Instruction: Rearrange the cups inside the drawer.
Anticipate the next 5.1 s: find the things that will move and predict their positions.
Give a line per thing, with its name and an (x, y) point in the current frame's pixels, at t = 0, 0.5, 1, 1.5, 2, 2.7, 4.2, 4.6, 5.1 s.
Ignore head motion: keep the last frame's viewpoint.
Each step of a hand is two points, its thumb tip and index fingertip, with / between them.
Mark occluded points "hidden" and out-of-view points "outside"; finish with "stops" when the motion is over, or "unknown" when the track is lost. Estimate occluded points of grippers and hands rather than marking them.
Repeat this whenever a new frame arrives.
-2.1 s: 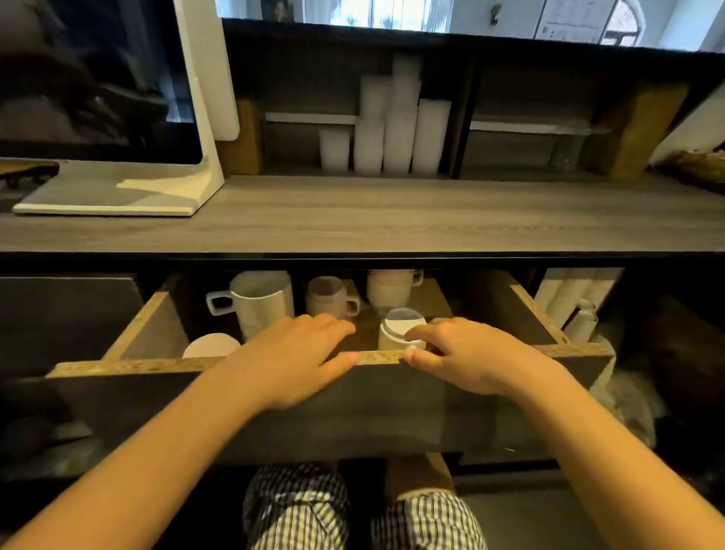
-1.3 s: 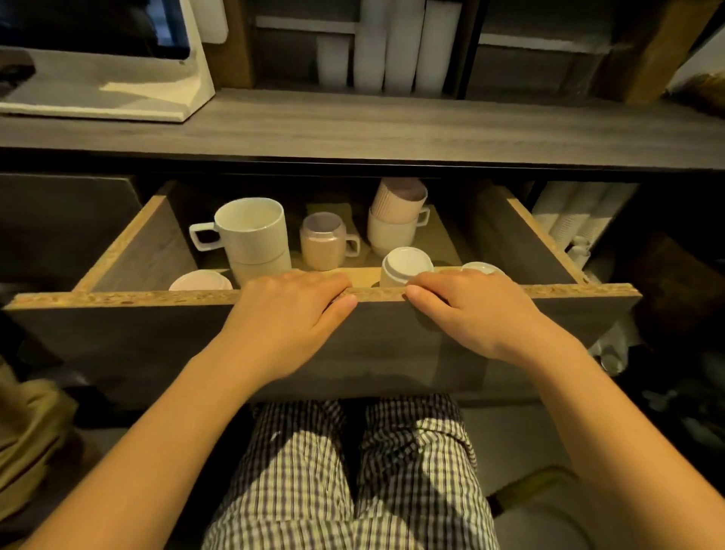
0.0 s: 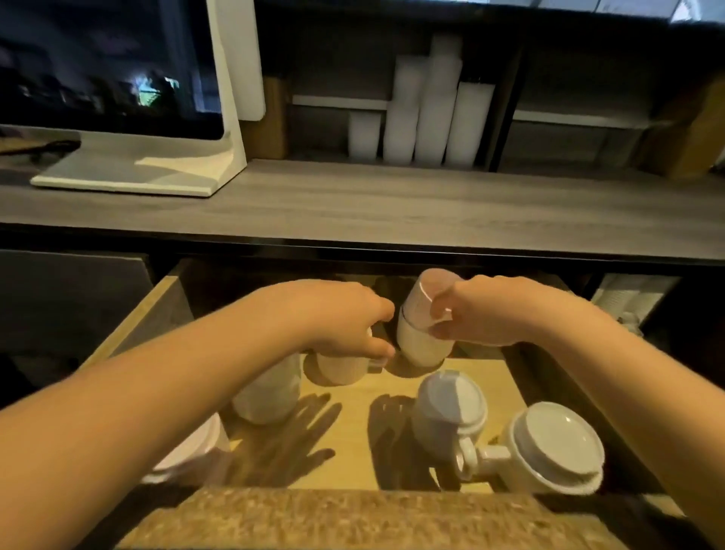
pink ribbed cup: (429, 298) (434, 297) (437, 299) (432, 302) (410, 294) (423, 290) (500, 327) (509, 326) (506, 330)
smooth white mug: (423, 342) (423, 342) (423, 342) hidden hidden hidden (431, 331) (428, 320) (404, 335)
left hand: (401, 345)/(398, 310) (413, 362)/(415, 305) (404, 345)/(400, 283) (404, 337)/(396, 262) (424, 355)/(404, 271) (428, 363)/(420, 282) (454, 339)/(421, 311) (451, 330)/(426, 286) (426, 345)/(418, 275)
right hand: (428, 327)/(436, 309) (430, 318)/(439, 277) (429, 328)/(448, 272) (423, 328)/(441, 270) (390, 314)/(418, 275) (436, 315)/(412, 274) (482, 336)/(492, 312) (490, 319)/(494, 299) (469, 318)/(461, 293)

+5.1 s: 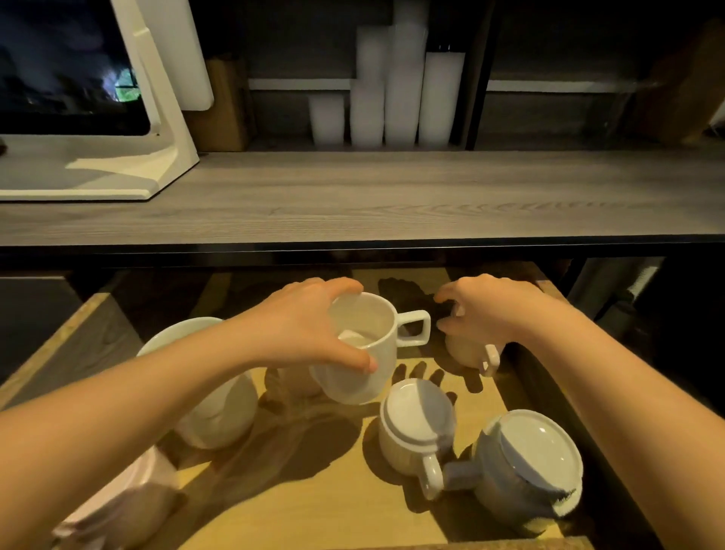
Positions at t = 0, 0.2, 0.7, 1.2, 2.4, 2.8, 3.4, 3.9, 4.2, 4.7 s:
pink ribbed cup: (470, 344) (470, 344) (470, 344) (470, 344) (470, 344) (470, 344) (470, 344) (471, 331) (460, 334) (456, 339)
smooth white mug: (356, 348) (318, 379) (309, 462) (293, 463) (282, 461) stops
white ribbed cup: (416, 426) (416, 426) (416, 426) (414, 428) (415, 323) (370, 324) (395, 339) (397, 327) (392, 334) (381, 337)
left hand: (379, 360)/(373, 277) (331, 412)/(356, 313) (276, 487)/(359, 409) (257, 493)/(340, 400) (389, 379)/(379, 282) (381, 352)/(365, 277) (415, 361)/(393, 299) (418, 336)/(385, 313) (415, 342)/(381, 314) (386, 331)/(369, 298)
right hand: (435, 320)/(428, 291) (399, 343)/(389, 312) (382, 380)/(372, 350) (375, 405)/(374, 378) (427, 348)/(391, 294) (394, 345)/(360, 297) (451, 329)/(435, 291) (460, 338)/(458, 304) (452, 338)/(449, 302) (439, 338)/(427, 295)

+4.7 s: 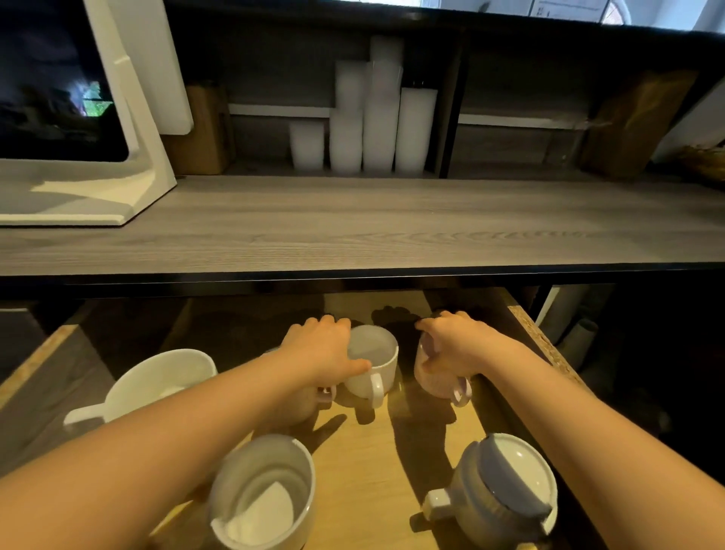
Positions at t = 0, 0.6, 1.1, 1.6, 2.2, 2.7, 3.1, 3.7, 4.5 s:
large white mug: (161, 389) (161, 389) (158, 410) (207, 361) (389, 441) (376, 483) (377, 480) (382, 489) (382, 489)
large white mug: (502, 491) (502, 491) (502, 491) (502, 491) (502, 491) (502, 491) (502, 491) (502, 491) (508, 406)
left hand: (368, 358)/(351, 324) (152, 421)/(184, 328) (104, 436)/(141, 390) (145, 374)/(180, 333) (314, 470)/(324, 410) (311, 521)/(316, 439) (311, 533)/(319, 438) (307, 527)/(316, 442) (396, 411)/(393, 368)
right hand: (419, 363)/(407, 319) (224, 386)/(221, 338) (103, 447)/(158, 363) (176, 382)/(193, 297) (392, 483)/(340, 391) (392, 513)/(321, 444) (340, 496)/(354, 408) (378, 491)/(356, 413) (487, 446)/(460, 360)

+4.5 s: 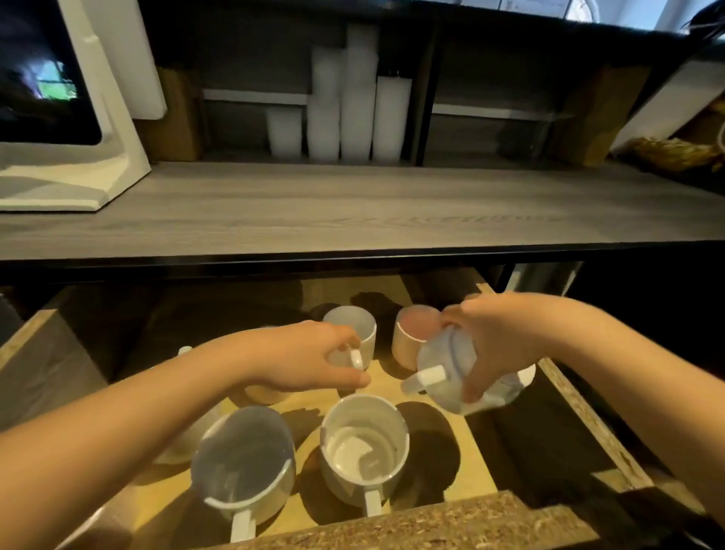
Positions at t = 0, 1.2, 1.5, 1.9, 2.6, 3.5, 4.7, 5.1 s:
large white mug: (473, 369) (253, 333) (271, 339) (291, 329) (348, 320) (469, 428) (460, 442) (460, 442)
pink ribbed cup: (264, 380) (264, 380) (264, 380) (264, 380) (264, 380) (264, 380) hidden (266, 364)
left hand: (374, 376)/(371, 341) (292, 374)/(268, 255) (307, 391)/(289, 259) (301, 386)/(298, 289) (332, 373)/(322, 284) (417, 468)/(407, 395) (340, 387)/(335, 349) (239, 372)/(235, 336)
right hand: (455, 403)/(433, 332) (276, 346)/(281, 274) (301, 305)/(282, 302) (326, 296)/(307, 302) (336, 321)/(346, 260) (437, 443)/(436, 384) (360, 365)/(363, 338) (271, 370)/(258, 319)

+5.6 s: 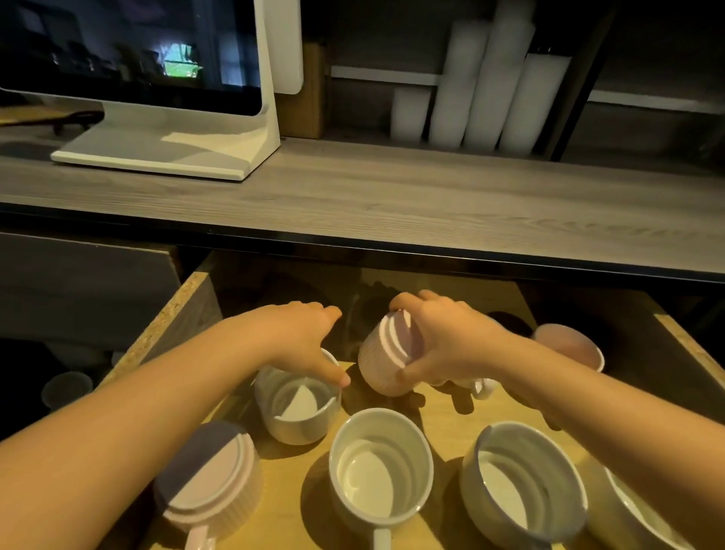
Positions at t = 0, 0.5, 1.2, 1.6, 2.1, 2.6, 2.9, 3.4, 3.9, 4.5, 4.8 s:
smooth white mug: (298, 398) (298, 398) (298, 398) (296, 396) (298, 399) (298, 399) (299, 400) (298, 402) (282, 388) (282, 382) (288, 378)
pink ribbed cup: (392, 353) (455, 323) (394, 331) (387, 358) (388, 359) (380, 345) stops
pink ribbed cup: (210, 479) (210, 479) (210, 479) (210, 479) (210, 479) (210, 479) (210, 479) (210, 479) (210, 479) (219, 475) (221, 466)
left hand: (352, 378)/(348, 304) (437, 374)/(431, 281) (423, 350)/(403, 265) (336, 368)/(319, 320) (350, 376)/(323, 322) (344, 362)/(310, 316) (353, 373)/(316, 318) (344, 397)/(323, 325) (287, 413)/(297, 335) (241, 498)/(235, 431) (219, 510)/(229, 435)
right hand: (391, 374)/(381, 304) (467, 342)/(448, 283) (406, 301)/(393, 300) (396, 328)/(384, 319) (375, 342)/(374, 315) (361, 354)/(361, 322) (362, 359)/(359, 324) (398, 369)/(397, 348) (358, 349)/(342, 324) (280, 407)/(272, 330) (288, 403)/(276, 323)

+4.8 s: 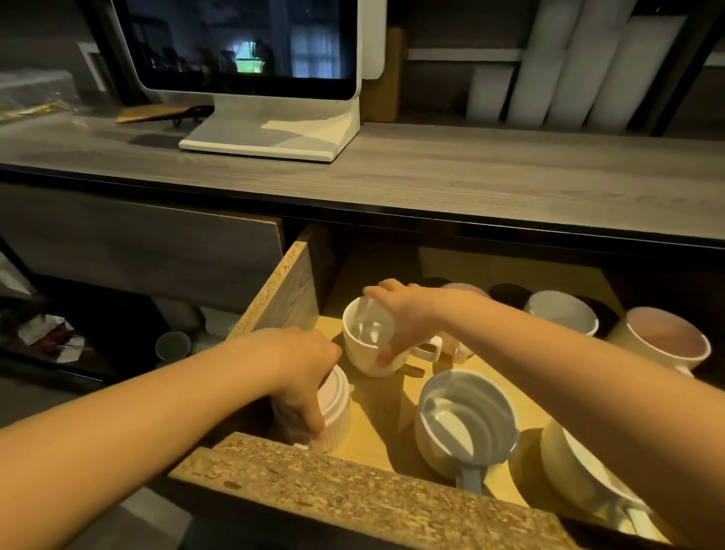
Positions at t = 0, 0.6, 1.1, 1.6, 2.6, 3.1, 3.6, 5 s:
smooth white mug: (376, 337) (387, 338) (371, 348) (328, 394) stops
pink ribbed cup: (314, 408) (334, 279) (329, 255) (330, 259) (464, 293) (424, 288) (369, 304) (363, 303)
left hand: (326, 434)/(328, 378) (346, 307)/(347, 231) (338, 286)/(327, 206) (337, 291)/(329, 213) (463, 319)/(463, 253) (406, 317)/(423, 252) (344, 309)/(359, 252) (370, 308)/(369, 268)
right hand: (374, 359)/(361, 291) (368, 359)/(378, 299) (348, 365)/(360, 312) (301, 419)/(332, 358) (487, 321)/(463, 266) (417, 291)/(428, 245) (350, 305)/(367, 274) (439, 318)/(449, 286)

